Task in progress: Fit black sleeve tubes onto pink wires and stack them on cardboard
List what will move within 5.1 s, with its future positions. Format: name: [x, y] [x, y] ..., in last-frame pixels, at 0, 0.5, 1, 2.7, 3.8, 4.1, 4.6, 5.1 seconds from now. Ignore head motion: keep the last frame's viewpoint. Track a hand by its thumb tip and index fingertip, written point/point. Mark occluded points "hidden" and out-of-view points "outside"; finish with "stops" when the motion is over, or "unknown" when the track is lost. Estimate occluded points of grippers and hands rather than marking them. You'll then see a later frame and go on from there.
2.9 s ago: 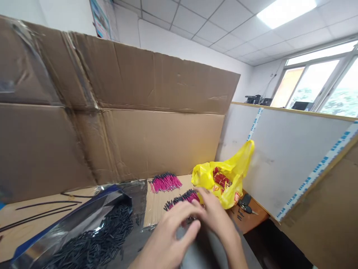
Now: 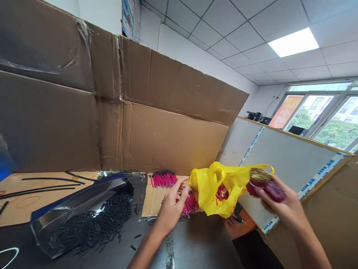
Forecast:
bundle of pink wires: [268, 191] [155, 184] [150, 173] [159, 178] [143, 235] [139, 255] [143, 243] [140, 248]
bundle of pink wires: [257, 187] [147, 183] [140, 183] [144, 182] stops
white rubber band: hidden hidden hidden [159, 177] [142, 235] [138, 251] [143, 240] [139, 245]
left hand: [190, 188]/[191, 179] [139, 224]/[147, 222] [142, 225]/[147, 230] [144, 217]/[148, 222] [141, 228]/[145, 228] [142, 244]/[144, 243] [140, 244]/[140, 250] [136, 246]/[140, 247]
right hand: [262, 190]/[261, 177] [144, 183]/[148, 183] [141, 171]/[145, 169] [173, 226]/[159, 232] [152, 229]/[157, 214] [145, 252]/[150, 235] [148, 253]/[147, 237] [143, 261]/[144, 241]

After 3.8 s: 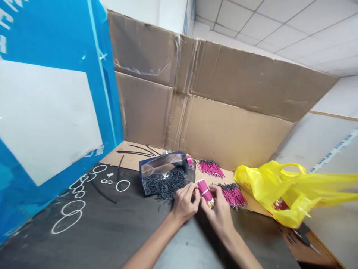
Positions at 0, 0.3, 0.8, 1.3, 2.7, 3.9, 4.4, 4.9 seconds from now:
bundle of pink wires: [205, 192] [205, 205] [206, 199] [207, 199] [206, 204] [205, 199] [204, 199] [207, 202]
white rubber band: [205, 192] [204, 202] [206, 196] [206, 196] [206, 201] stops
left hand: [197, 192]/[199, 193] [198, 204]/[199, 205] [195, 205]/[195, 209] [193, 204]/[196, 206] [203, 209]/[200, 192] [208, 208]/[204, 189] [204, 203]/[203, 188] [204, 204]/[205, 193]
right hand: [205, 197]/[209, 186] [199, 212]/[203, 201] [201, 215]/[200, 202] [199, 217]/[200, 203] [207, 204]/[205, 209] [207, 207]/[204, 207] [205, 203]/[206, 197] [203, 207]/[204, 188]

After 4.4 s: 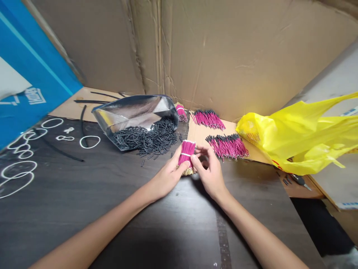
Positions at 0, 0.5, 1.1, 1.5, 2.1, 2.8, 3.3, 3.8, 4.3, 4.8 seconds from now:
bundle of pink wires: [187, 156] [189, 160] [191, 159] [192, 160] [188, 158] [186, 165] [190, 171] [189, 169] [188, 164] [190, 166]
white rubber band: [186, 155] [188, 157] [191, 156] [192, 157] [188, 155] [194, 164] [191, 168] [191, 169] [187, 161] [189, 163]
left hand: [191, 159]/[192, 142] [191, 160]/[193, 147] [194, 161]/[195, 146] [197, 161]/[192, 145] [196, 163]/[193, 145] [195, 159]/[197, 151] [196, 158]/[198, 170] [199, 163]/[202, 165] [199, 170]/[199, 156] [200, 175]/[204, 155]
right hand: [192, 158]/[194, 151] [190, 162]/[192, 142] [195, 160]/[199, 139] [197, 160]/[200, 141] [195, 161]/[192, 155] [193, 166]/[196, 154] [193, 164]/[190, 158] [196, 159]/[192, 154] [196, 164]/[192, 161] [196, 164]/[196, 167]

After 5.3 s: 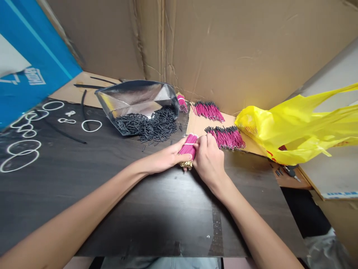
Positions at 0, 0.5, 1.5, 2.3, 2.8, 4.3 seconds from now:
bundle of pink wires: [189, 151] [189, 153] [186, 158] [179, 155] [172, 160] [179, 154]
white rubber band: [191, 144] [194, 145] [209, 142] [208, 136] hidden outside
left hand: [197, 156]/[200, 138] [194, 162]/[198, 143] [190, 169]/[197, 159] [192, 159]/[188, 157] [186, 159]/[185, 161] [187, 159]/[189, 154]
right hand: [194, 145]/[195, 147] [204, 142]/[202, 146] [215, 137]/[213, 143] [206, 136]/[208, 133] [50, 70]/[57, 76] [195, 156]/[194, 148]

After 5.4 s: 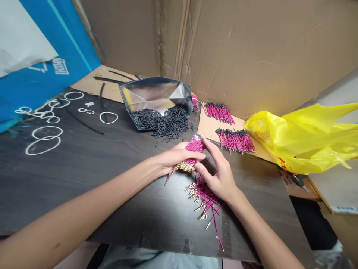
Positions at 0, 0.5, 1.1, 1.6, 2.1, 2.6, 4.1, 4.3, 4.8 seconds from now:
bundle of pink wires: [190, 154] [185, 148] [188, 149] [190, 149] stops
left hand: [209, 157]/[201, 157] [203, 142]/[199, 144] [201, 143]/[199, 144] [205, 147]/[202, 149] [205, 147]/[199, 153] [207, 147]/[201, 152] [198, 157]/[198, 151] [198, 156]/[196, 152] [199, 155]/[201, 148]
right hand: [196, 165]/[204, 138] [174, 191]/[190, 146] [180, 175]/[191, 143] [182, 171]/[197, 138] [183, 176]/[200, 139] [184, 175]/[199, 138] [192, 166]/[191, 139] [192, 168]/[198, 137] [190, 169]/[193, 138]

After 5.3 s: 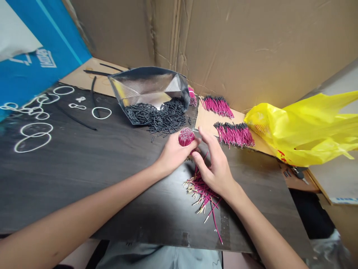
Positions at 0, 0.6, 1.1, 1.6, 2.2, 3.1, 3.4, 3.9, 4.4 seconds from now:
bundle of pink wires: [186, 138] [187, 138] [177, 137] [179, 139] stops
left hand: [200, 142]/[194, 144] [201, 141]/[193, 142] [193, 129]/[184, 132] [195, 132]/[187, 135] [195, 134]/[189, 136] [195, 132]/[188, 135] [195, 134]/[188, 136] stops
right hand: [195, 155]/[198, 130] [201, 151]/[199, 136] [212, 149]/[206, 147] [209, 166]/[195, 163] [213, 158]/[207, 163] [211, 227]/[203, 175] [216, 227]/[223, 228] [222, 212]/[216, 210] [210, 191]/[189, 169]

